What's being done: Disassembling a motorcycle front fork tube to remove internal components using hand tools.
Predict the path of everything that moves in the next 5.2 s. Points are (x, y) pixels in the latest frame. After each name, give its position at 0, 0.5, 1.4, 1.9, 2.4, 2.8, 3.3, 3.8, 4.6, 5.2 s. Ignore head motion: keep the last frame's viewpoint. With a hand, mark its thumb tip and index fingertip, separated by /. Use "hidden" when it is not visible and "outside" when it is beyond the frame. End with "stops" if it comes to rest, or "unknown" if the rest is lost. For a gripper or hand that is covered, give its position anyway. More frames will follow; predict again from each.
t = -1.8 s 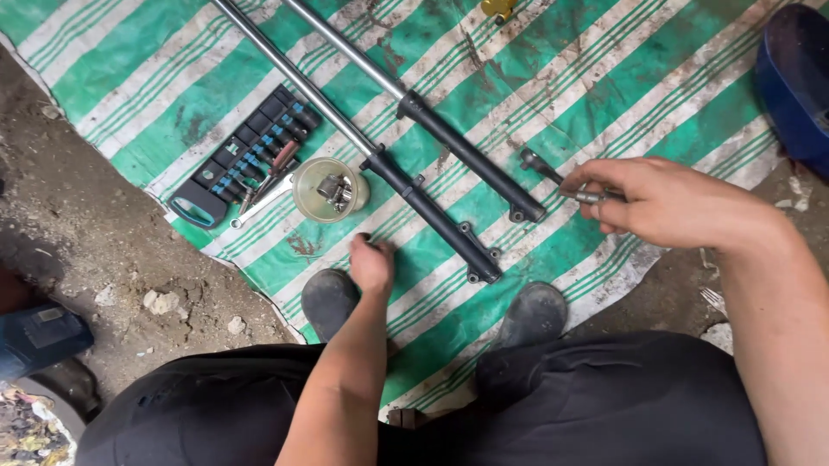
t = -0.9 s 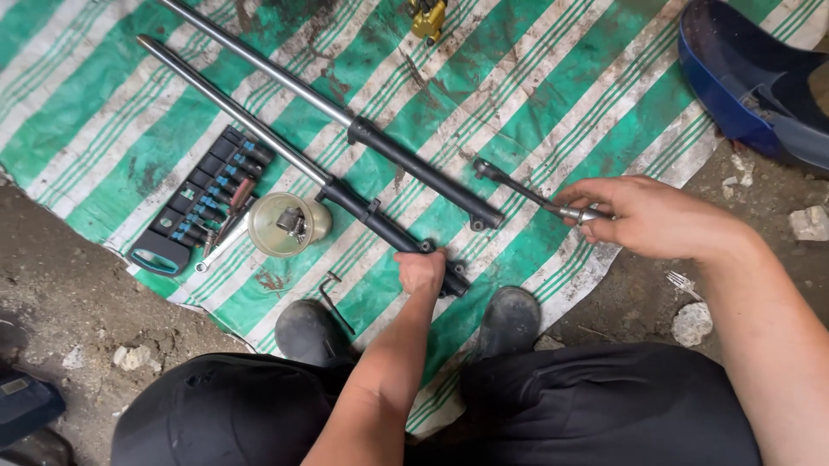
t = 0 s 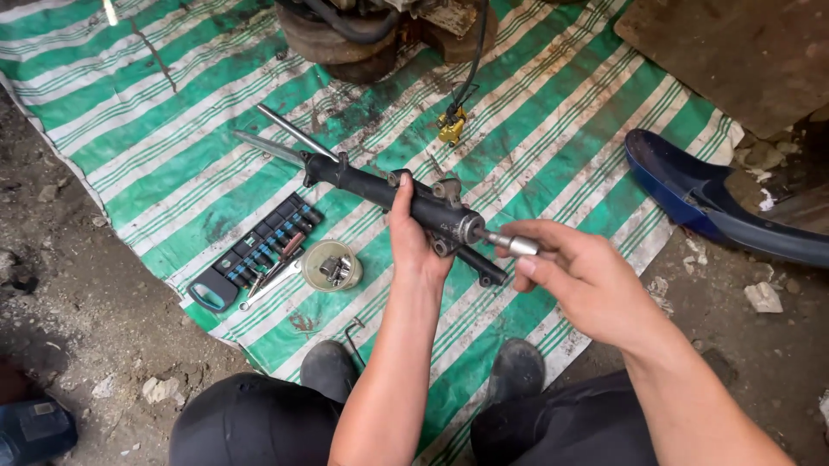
black and chrome fork leg with caliper mounts: (360, 184) (369, 190) (370, 190) (370, 190) (370, 190) (370, 190) (382, 182) (387, 186) (362, 181) (367, 186)
silver hex bit socket: (517, 245) (511, 242) (507, 244) (509, 241) (506, 242) (511, 245) (525, 249) (534, 252) (485, 220) (498, 233)
black ratchet wrench: (493, 243) (493, 243) (493, 243) (493, 243) (493, 243) (493, 243) (493, 243) (529, 224) (483, 276) (362, 264)
left hand: (403, 182)/(421, 186) (424, 186)/(436, 196) (435, 186)/(440, 204) (437, 186)/(441, 205) (435, 185)/(440, 204) (434, 185)/(438, 202) (447, 187)/(452, 204) (459, 201)/(465, 209) (411, 175)/(423, 178) (425, 188)/(434, 193)
right hand: (526, 272)/(506, 238) (518, 264)/(513, 235) (507, 255)/(504, 234) (507, 253)/(509, 236) (505, 251)/(507, 228) (511, 271)/(517, 227) (519, 240)/(519, 234) (497, 241)/(500, 234) (564, 212)/(523, 235) (547, 239)/(528, 232)

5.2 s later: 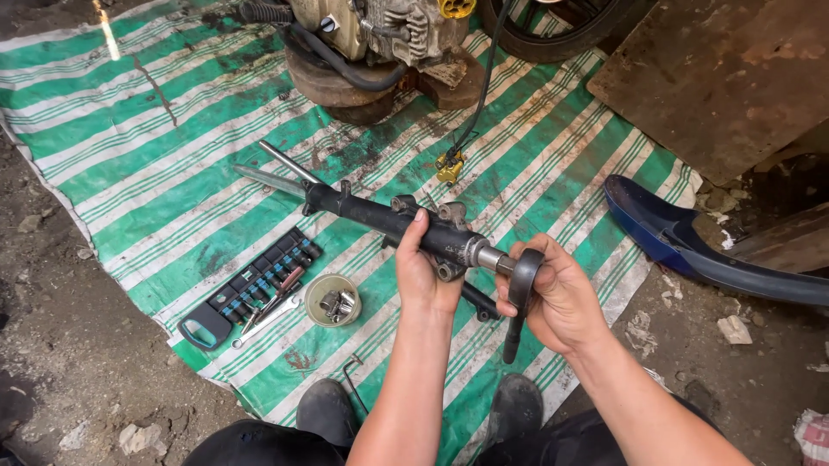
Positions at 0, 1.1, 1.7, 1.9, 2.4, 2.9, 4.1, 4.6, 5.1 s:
black and chrome fork leg with caliper mounts: (358, 210) (359, 213) (360, 213) (359, 212) (366, 217) (373, 208) stops
silver hex bit socket: (492, 259) (505, 266) (508, 269) (507, 272) (507, 277) (525, 262) (518, 264) (522, 258) (519, 255)
black ratchet wrench: (519, 304) (513, 335) (528, 339) (532, 318) (539, 280) (544, 265) (558, 255) (537, 306) (543, 304)
left hand: (421, 214)/(428, 218) (446, 216)/(443, 228) (448, 215)/(447, 227) (447, 215)/(446, 226) (457, 222)/(454, 231) (517, 261)/(501, 251) (510, 256)/(488, 247) (512, 250)/(493, 244) (508, 244)/(487, 237)
right hand: (554, 267)/(530, 260) (533, 249)/(513, 259) (501, 276)/(516, 268) (498, 281)/(516, 266) (509, 295)/(518, 265) (521, 282)/(537, 247) (557, 278)/(535, 235) (554, 270)/(535, 264) (554, 265)/(543, 257)

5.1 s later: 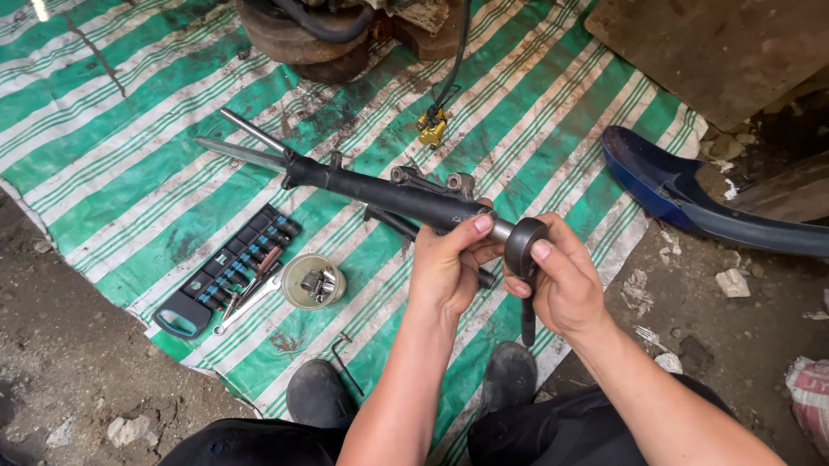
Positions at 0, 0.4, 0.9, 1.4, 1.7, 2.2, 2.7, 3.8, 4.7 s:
black and chrome fork leg with caliper mounts: (345, 183) (341, 182) (345, 182) (339, 183) (338, 188) (336, 189) (330, 192) (341, 186) (337, 186)
silver hex bit socket: (501, 230) (502, 227) (497, 229) (502, 225) (499, 232) (493, 244) (488, 248) (502, 244) (505, 240)
black ratchet wrench: (527, 282) (532, 279) (522, 239) (537, 267) (527, 272) (521, 269) (505, 327) (528, 254) (529, 282)
left hand: (490, 219)/(469, 211) (491, 221)/(468, 211) (485, 219)/(461, 210) (489, 220)/(466, 214) (429, 211)/(471, 201) (438, 239)/(470, 189) (436, 245)/(464, 199) (466, 234)/(488, 206) (473, 229)/(491, 202)
right hand: (539, 240)/(528, 231) (536, 232)/(525, 225) (531, 239)/(518, 217) (537, 232)/(521, 210) (537, 239)/(515, 213) (528, 262)/(510, 234) (526, 255)/(516, 245) (533, 256)/(512, 235) (541, 275)/(525, 231)

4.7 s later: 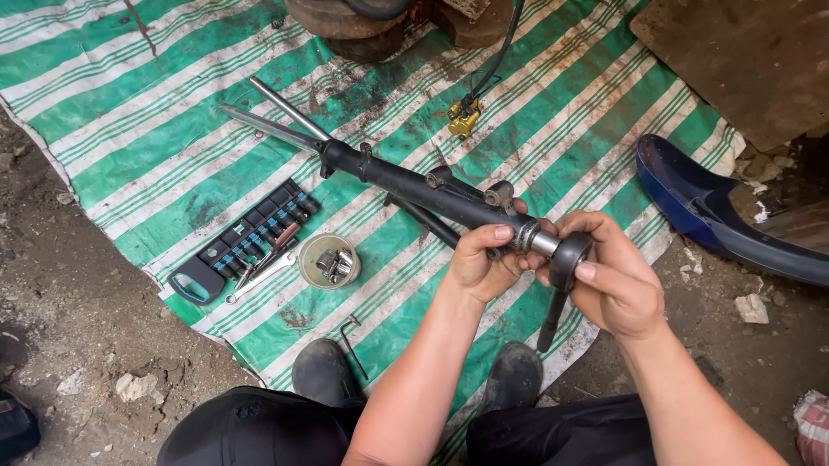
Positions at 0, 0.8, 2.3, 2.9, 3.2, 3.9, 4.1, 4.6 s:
black ratchet wrench: (560, 289) (583, 280) (541, 310) stops
left hand: (505, 229)/(526, 203) (500, 226)/(521, 206) (482, 216)/(507, 214) (489, 214)/(511, 207) (491, 217)/(514, 209) (492, 214)/(514, 208) (492, 214)/(513, 208) (484, 217)/(505, 211)
right hand: (578, 283)/(565, 236) (572, 232)/(566, 209) (545, 271)/(543, 256) (538, 267)/(542, 238) (534, 263)/(531, 239) (546, 268)/(557, 240) (548, 265)/(548, 248) (541, 272)/(544, 249)

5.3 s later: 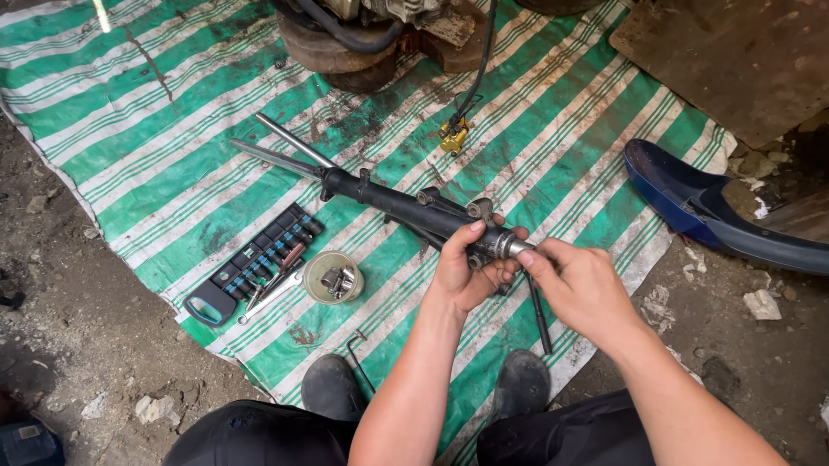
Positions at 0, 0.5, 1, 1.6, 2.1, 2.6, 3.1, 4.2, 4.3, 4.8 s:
right hand: (530, 259)/(538, 271) (534, 259)/(537, 265) (525, 267)/(532, 259) (527, 270)/(534, 250) (531, 262)/(536, 260) (534, 262)/(534, 257) (529, 270)/(531, 250) (530, 257)/(537, 263) (528, 269)/(536, 252) (533, 277)/(544, 254)

